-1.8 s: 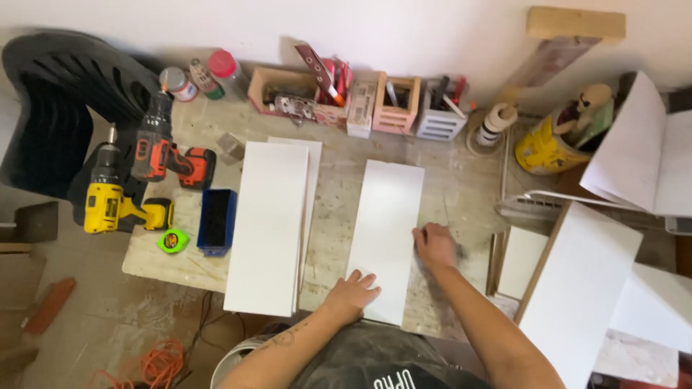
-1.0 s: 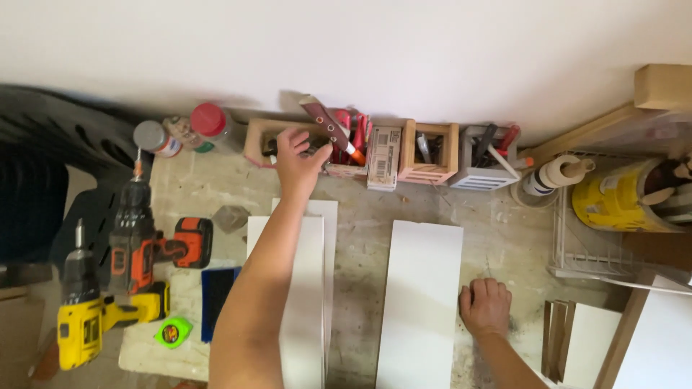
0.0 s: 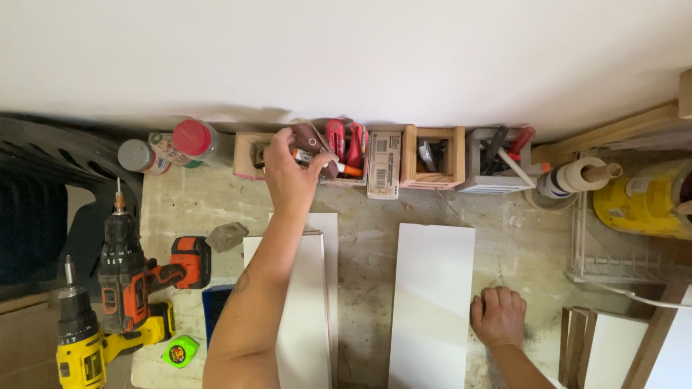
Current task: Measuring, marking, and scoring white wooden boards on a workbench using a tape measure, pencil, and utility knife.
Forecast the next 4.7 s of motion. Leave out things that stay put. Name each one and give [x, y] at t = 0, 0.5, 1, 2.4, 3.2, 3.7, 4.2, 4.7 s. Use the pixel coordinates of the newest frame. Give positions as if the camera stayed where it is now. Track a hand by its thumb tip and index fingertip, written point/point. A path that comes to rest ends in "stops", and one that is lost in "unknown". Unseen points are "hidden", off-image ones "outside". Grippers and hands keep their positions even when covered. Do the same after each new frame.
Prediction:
rolled maroon sandpaper: [311, 143] [327, 127] [320, 152] stops
silver utility knife: [426, 156] [426, 156] [426, 156] [426, 156] [448, 151] stops
left hand: [333, 156]/[296, 134] [345, 143]/[318, 134] [346, 175]/[326, 191] [339, 172]/[336, 189] [455, 202]/[454, 158] [394, 209]/[395, 214] [340, 174]/[339, 199] [343, 174]/[342, 184]

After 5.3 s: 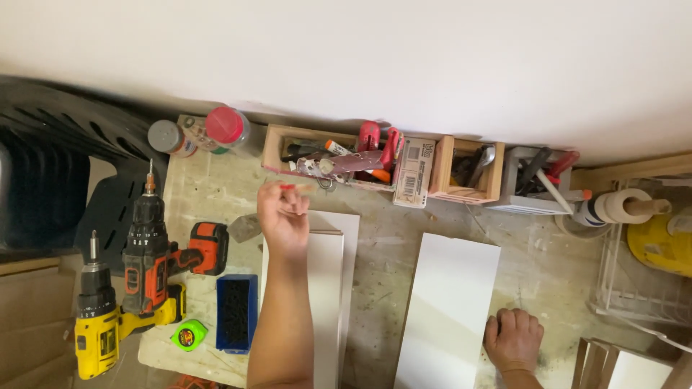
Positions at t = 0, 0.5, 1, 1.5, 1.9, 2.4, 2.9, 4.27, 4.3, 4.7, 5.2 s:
rolled maroon sandpaper: [353, 163] [352, 161] [333, 149] hidden hidden hidden hidden [362, 176] [363, 175] [363, 169] [383, 178]
left hand: [279, 187]/[283, 194] [358, 173]/[326, 149] [351, 143]/[339, 141] [414, 155]/[386, 141] [384, 142]/[389, 130] [379, 161]/[365, 168] [369, 161]/[365, 165] [345, 186]/[346, 179] [345, 180]/[349, 176] [344, 167]/[351, 165] [380, 183]/[393, 192]

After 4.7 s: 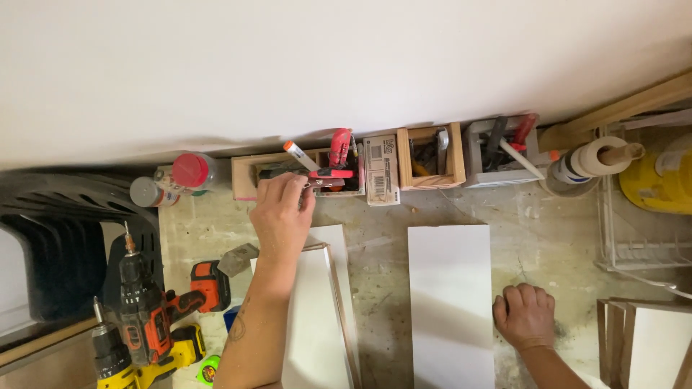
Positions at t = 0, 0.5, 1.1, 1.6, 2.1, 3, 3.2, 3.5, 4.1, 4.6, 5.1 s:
rolled maroon sandpaper: [322, 183] [346, 186] [344, 192] stops
short red pencil: hidden hidden hidden hidden hidden [541, 369] outside outside outside outside outside
silver utility knife: [442, 151] [442, 151] [442, 151] [442, 151] [442, 151] hidden hidden hidden [422, 186] outside outside
left hand: [301, 186]/[304, 184] [341, 193]/[355, 198] [404, 270]/[391, 255] [425, 336]/[430, 347] outside [472, 173]/[468, 154] [448, 161]/[445, 161] [435, 166]/[450, 136] [387, 196]/[375, 186] outside outside
right hand: [502, 299]/[508, 297] [502, 298]/[508, 298] [500, 298]/[505, 298] [503, 300]/[509, 301] outside [551, 383]/[526, 378] [556, 388]/outside outside outside outside outside

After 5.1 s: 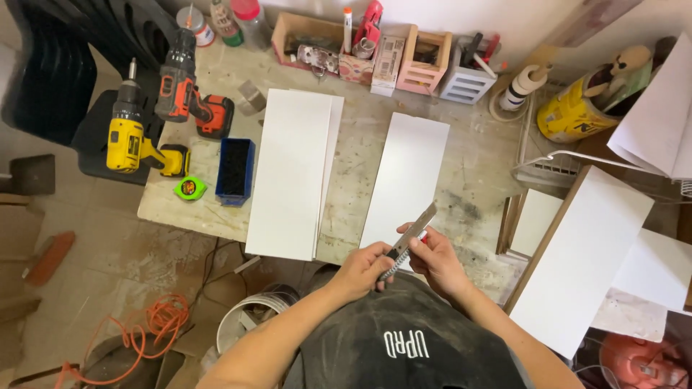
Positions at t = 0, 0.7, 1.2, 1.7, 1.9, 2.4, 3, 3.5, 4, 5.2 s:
short red pencil: [423, 236] [431, 239] [471, 236] [509, 232] hidden hidden hidden hidden hidden [504, 236]
silver utility knife: [407, 243] [394, 234] [475, 243] [490, 203] [505, 221] [501, 225] [501, 224] [486, 208] [499, 226] [499, 218]
left hand: [394, 258]/[398, 259] [394, 253]/[385, 252] [465, 248]/[439, 261] [485, 213]/[455, 220] [495, 227]/[463, 237] [492, 228]/[459, 242] [493, 229]/[459, 237] [494, 214]/[460, 235] [491, 232]/[459, 239] [499, 224]/[465, 235]
right hand: [409, 239]/[400, 231] [438, 239]/[418, 233] [488, 244]/[464, 261] [510, 233]/[490, 231] [512, 234]/[483, 222] [506, 233]/[485, 231] [508, 239]/[486, 219] [512, 233]/[492, 247] [513, 231]/[486, 242] [506, 237]/[498, 230]

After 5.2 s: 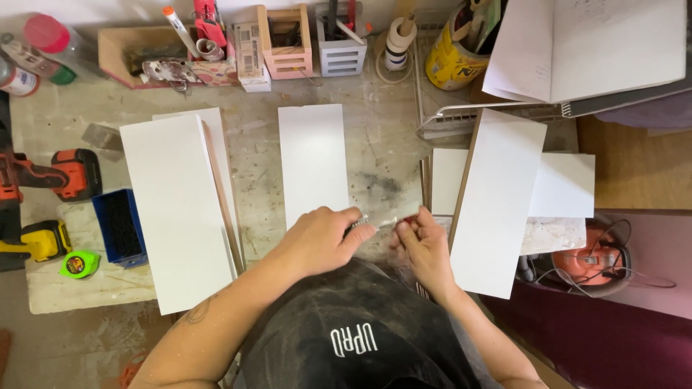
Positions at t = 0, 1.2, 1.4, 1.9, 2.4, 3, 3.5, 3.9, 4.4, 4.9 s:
silver utility knife: [378, 218] [387, 229] [381, 217] [379, 230] [381, 229] [362, 205] [380, 218] [335, 193] [379, 223] [344, 204]
left hand: [376, 228]/[357, 240] [376, 239]/[356, 239] [370, 233]/[352, 231] [368, 241]/[343, 253] [371, 239]/[351, 246] [354, 224]/[337, 236] [368, 227]/[351, 248] [341, 200]/[323, 216] [366, 234]/[345, 246] [351, 214]/[334, 230]
right hand: [403, 223]/[396, 217] [401, 224]/[392, 255] [398, 222]/[392, 253] [398, 230]/[391, 265] [395, 227]/[391, 260] [389, 222]/[374, 234] [393, 215]/[377, 229] [402, 212]/[387, 231] [397, 215]/[391, 247] [400, 218]/[373, 209]

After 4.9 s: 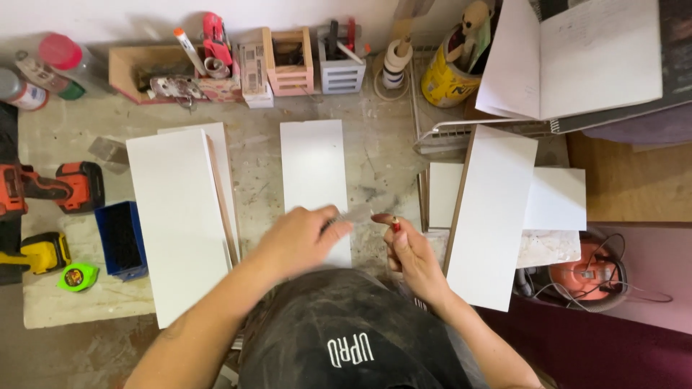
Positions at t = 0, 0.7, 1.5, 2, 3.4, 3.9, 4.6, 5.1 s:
short red pencil: [396, 226] [400, 224] [417, 225] hidden [392, 241] [388, 242] [393, 225] [390, 227]
silver utility knife: [348, 216] [353, 218] [357, 212] [389, 235] [359, 226] [374, 220] [350, 238] [348, 263]
left hand: [355, 225]/[338, 241] [352, 224]/[338, 242] [354, 223]/[340, 238] [377, 245]/[359, 255] [382, 249]/[381, 235] [379, 241]/[368, 241] [350, 242]/[355, 251] [345, 297]/[359, 274]
right hand: [402, 230]/[375, 222] [403, 228]/[389, 233] [419, 227]/[402, 246] [406, 230]/[394, 252] [388, 242]/[385, 224] [383, 244]/[382, 226] [396, 228]/[375, 235] [392, 229]/[372, 240]

